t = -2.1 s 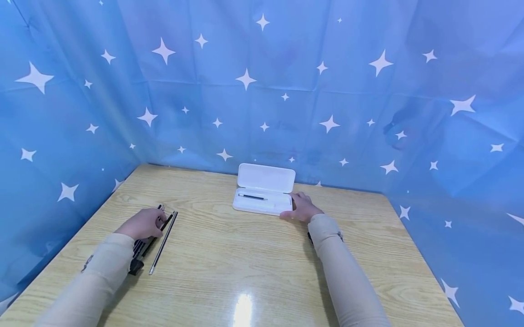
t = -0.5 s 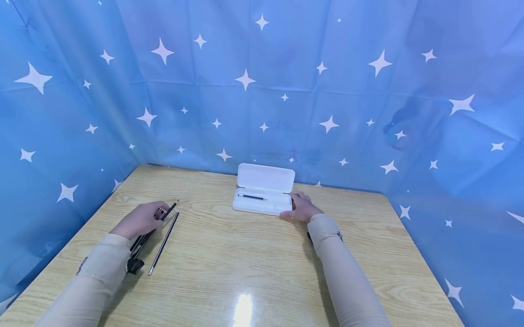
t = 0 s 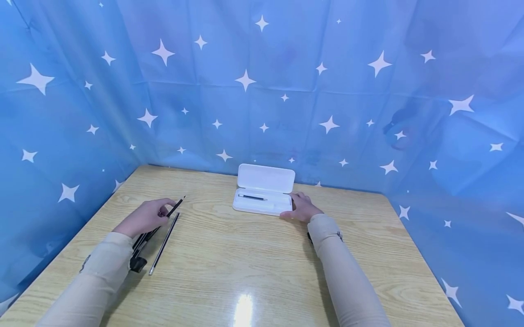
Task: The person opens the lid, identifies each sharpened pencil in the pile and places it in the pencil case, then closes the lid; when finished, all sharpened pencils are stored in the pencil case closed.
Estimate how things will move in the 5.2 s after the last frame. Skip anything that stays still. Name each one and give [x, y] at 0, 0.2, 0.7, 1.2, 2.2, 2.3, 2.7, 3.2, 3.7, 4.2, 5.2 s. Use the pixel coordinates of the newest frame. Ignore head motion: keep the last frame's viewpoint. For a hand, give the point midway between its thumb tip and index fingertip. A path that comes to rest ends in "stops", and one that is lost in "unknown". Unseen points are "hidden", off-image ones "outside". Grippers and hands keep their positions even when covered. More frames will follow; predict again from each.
black sharpened pencil: [166, 217] [169, 216] [175, 210] [182, 205] [192, 195] [193, 195] [197, 193] [202, 189] [206, 188] [213, 185] [225, 182]
left hand: [178, 213] [180, 211] [186, 204] [192, 199] [201, 190] [202, 189] [205, 187] [211, 183] [216, 182] [221, 180] [233, 176]

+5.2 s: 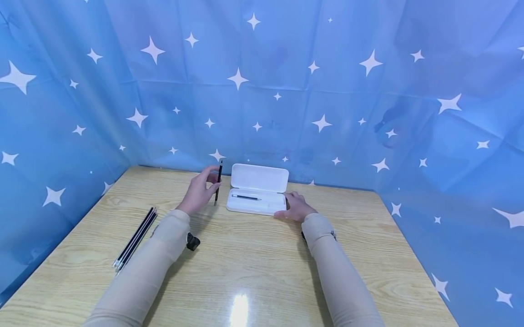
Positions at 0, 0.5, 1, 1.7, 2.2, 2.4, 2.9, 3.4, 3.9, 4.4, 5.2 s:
black sharpened pencil: [219, 182] [224, 178] [228, 175] [231, 171] [233, 175] [232, 174] [239, 176] [249, 180] [254, 182] [259, 197] [259, 197]
left hand: [226, 176] [231, 172] [236, 169] [238, 165] [240, 169] [240, 169] [249, 173] [258, 180] [261, 183] [259, 183] [236, 180]

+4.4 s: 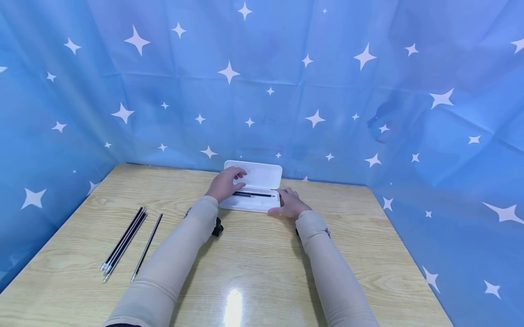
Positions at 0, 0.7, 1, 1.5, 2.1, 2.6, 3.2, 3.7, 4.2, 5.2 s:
left hand: [252, 180] [228, 178] [215, 179] [194, 182] [174, 189] [156, 197] [146, 206] [140, 218] [145, 222] [144, 224]

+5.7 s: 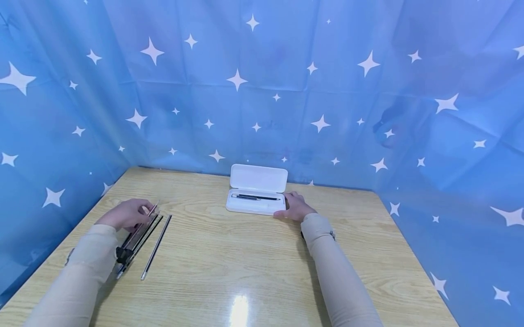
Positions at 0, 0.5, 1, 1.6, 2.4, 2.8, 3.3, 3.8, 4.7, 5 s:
red sharpened pencil: [138, 230] [140, 225] [148, 217] [157, 213] [168, 207] [179, 203] [190, 200] [199, 196] [214, 181] [217, 178]
left hand: [158, 217] [162, 208] [170, 202] [177, 197] [189, 192] [198, 190] [209, 188] [217, 184] [226, 170] [228, 168]

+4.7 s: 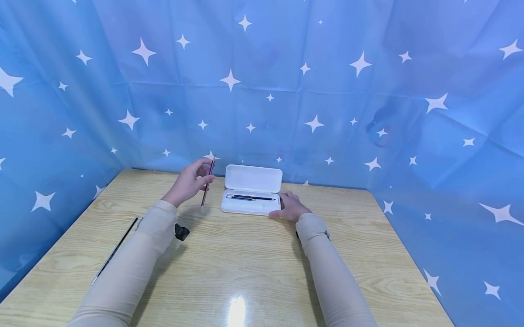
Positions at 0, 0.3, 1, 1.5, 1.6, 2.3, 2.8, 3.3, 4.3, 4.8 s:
red sharpened pencil: [208, 182] [211, 179] [221, 176] [226, 177] [227, 177] [234, 180] [236, 180] [243, 187] [256, 201] [256, 201]
left hand: [221, 171] [223, 169] [232, 168] [237, 168] [237, 169] [246, 175] [249, 178] [252, 184] [212, 181] [185, 186]

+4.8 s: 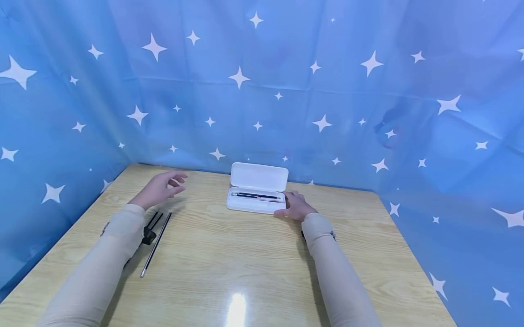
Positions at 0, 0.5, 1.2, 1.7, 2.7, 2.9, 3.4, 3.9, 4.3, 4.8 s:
dark sharpened pencil: [139, 240] [139, 240] [139, 240] [138, 239] [140, 232] [140, 228] [145, 223] [155, 218] [164, 211] [177, 204]
left hand: [192, 183] [170, 197] [159, 220] [157, 225] [157, 222] [158, 218] [163, 211] [174, 206] [182, 198] [193, 191]

